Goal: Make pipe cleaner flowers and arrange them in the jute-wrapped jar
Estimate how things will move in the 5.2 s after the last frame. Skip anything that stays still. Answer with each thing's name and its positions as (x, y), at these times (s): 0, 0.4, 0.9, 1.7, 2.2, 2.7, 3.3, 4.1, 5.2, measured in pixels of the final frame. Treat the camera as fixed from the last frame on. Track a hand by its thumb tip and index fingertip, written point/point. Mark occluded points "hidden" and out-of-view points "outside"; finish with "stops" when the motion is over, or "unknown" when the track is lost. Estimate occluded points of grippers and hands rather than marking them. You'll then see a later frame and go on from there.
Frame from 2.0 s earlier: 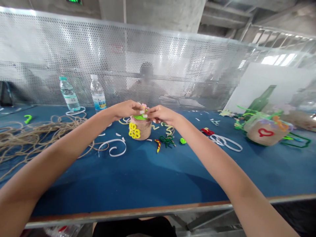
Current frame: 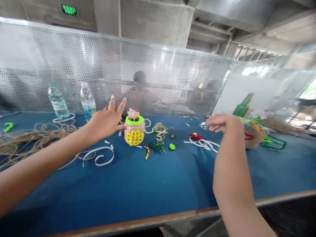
red pipe cleaner flower with pale yellow stem: (196, 137) (196, 137) (193, 117) (170, 121) (180, 120) (136, 167) (129, 169) (132, 157) (189, 103)
left hand: (131, 124)/(129, 102) (128, 180)/(137, 181) (127, 167)/(135, 165) (128, 158)/(135, 154) (128, 159)/(136, 156) (135, 177)/(142, 164) (130, 175)/(133, 183) (132, 166)/(133, 174) (169, 111)/(168, 113)
right hand: (203, 122)/(205, 123) (200, 135)/(204, 135) (192, 120)/(194, 117) (169, 123)/(169, 120) (179, 122)/(178, 120) (143, 164)/(143, 166) (128, 180)/(120, 171) (135, 168)/(143, 163) (181, 108)/(186, 106)

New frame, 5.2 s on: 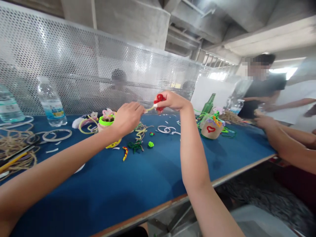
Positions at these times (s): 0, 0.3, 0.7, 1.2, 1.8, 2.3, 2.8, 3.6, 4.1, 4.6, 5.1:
red pipe cleaner flower with pale yellow stem: (159, 103) (163, 105) (163, 101) (161, 94) (150, 89) (150, 89) (153, 86) (147, 91) (155, 88) (146, 100) (151, 93)
left hand: (142, 111)/(142, 113) (140, 125)/(137, 124) (139, 128)/(137, 127) (143, 93)/(143, 87) (131, 91)/(134, 82) (139, 91)/(134, 84) (134, 84)/(137, 91) (137, 91)/(139, 92) (134, 87)/(132, 82) (131, 102)/(132, 103) (134, 91)/(139, 90)
right hand: (153, 108)/(158, 106) (160, 111)/(161, 111) (159, 108)/(159, 106) (155, 93)/(153, 93) (142, 85)/(144, 88) (140, 85)/(143, 88) (141, 81)/(144, 84) (139, 91)/(141, 93) (147, 82)/(149, 86) (138, 107)/(142, 106) (146, 96)/(148, 97)

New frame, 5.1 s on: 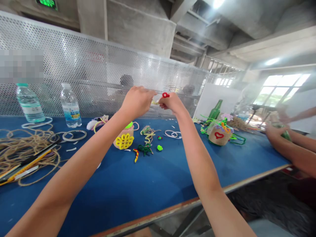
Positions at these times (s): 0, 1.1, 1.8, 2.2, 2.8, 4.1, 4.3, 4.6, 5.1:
red pipe cleaner flower with pale yellow stem: (164, 99) (161, 104) (167, 96) (173, 94) (167, 100) (166, 108) (166, 107) (170, 103) (165, 106)
left hand: (150, 98)/(154, 97) (145, 105)/(146, 107) (151, 100)/(152, 102) (153, 106)/(151, 106) (155, 122)/(158, 119) (153, 110)/(156, 109) (153, 110)/(155, 110) (154, 109)/(153, 111) (162, 109)/(162, 114)
right hand: (159, 102)/(161, 103) (154, 110)/(157, 109) (159, 98)/(163, 98) (163, 91)/(167, 94) (158, 106)/(161, 107) (156, 97)/(154, 94) (158, 95)/(155, 93) (167, 89)/(164, 90) (159, 84)/(153, 95)

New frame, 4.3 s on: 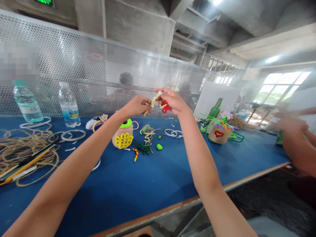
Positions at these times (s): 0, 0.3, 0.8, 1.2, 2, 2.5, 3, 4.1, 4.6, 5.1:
red pipe cleaner flower with pale yellow stem: (165, 106) (170, 102) (164, 105) (158, 98) (150, 101) (131, 112) (130, 116) (131, 117) (130, 115) (128, 115)
left hand: (153, 108)/(154, 109) (153, 108)/(152, 110) (162, 107)/(161, 113) (156, 101)/(158, 106) (133, 107)/(135, 107) (127, 116)/(132, 114) (125, 118)/(131, 117) (126, 118)/(129, 116) (128, 119)/(131, 116) (124, 120)/(132, 114)
right hand: (158, 93)/(154, 92) (166, 88)/(163, 88) (158, 82)/(153, 93) (159, 89)/(156, 95) (147, 103)/(149, 106) (131, 118)/(133, 121) (129, 126)/(129, 124) (129, 125)/(127, 123) stops

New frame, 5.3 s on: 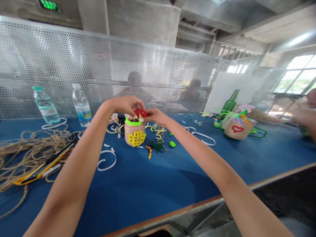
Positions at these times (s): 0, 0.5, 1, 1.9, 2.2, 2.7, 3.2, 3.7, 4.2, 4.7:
left hand: (138, 117)/(144, 112) (137, 118)/(143, 113) (138, 119)/(142, 114) (140, 120)/(144, 112) (138, 121)/(144, 112) (139, 118)/(143, 113) (136, 120)/(144, 114) (129, 112)/(133, 104) (142, 117)/(144, 116) (141, 119)/(143, 118)
right hand: (141, 121)/(139, 119) (140, 121)/(140, 120) (143, 122)/(140, 120) (144, 122)/(142, 118) (145, 123)/(141, 119) (145, 121)/(144, 118) (144, 122)/(144, 119) (143, 122)/(141, 119) (146, 121)/(146, 120) (157, 106)/(160, 107)

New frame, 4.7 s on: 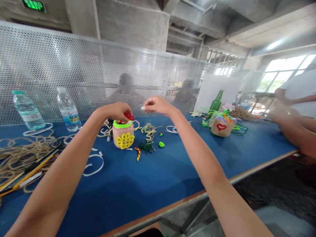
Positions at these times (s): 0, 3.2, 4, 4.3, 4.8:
yellow pipe cleaner flower: hidden hidden (286, 103) (248, 94) (153, 80)
long bright green pipe cleaner: hidden hidden (279, 131) (265, 123) (137, 63)
left hand: (127, 122)/(130, 120) (139, 169)/(147, 167) (147, 162)/(145, 162) (145, 161)/(142, 162) unknown
right hand: (143, 109)/(146, 109) (232, 128)/(233, 129) (258, 123)/(263, 119) (238, 112)/(242, 107) (158, 97)/(155, 95)

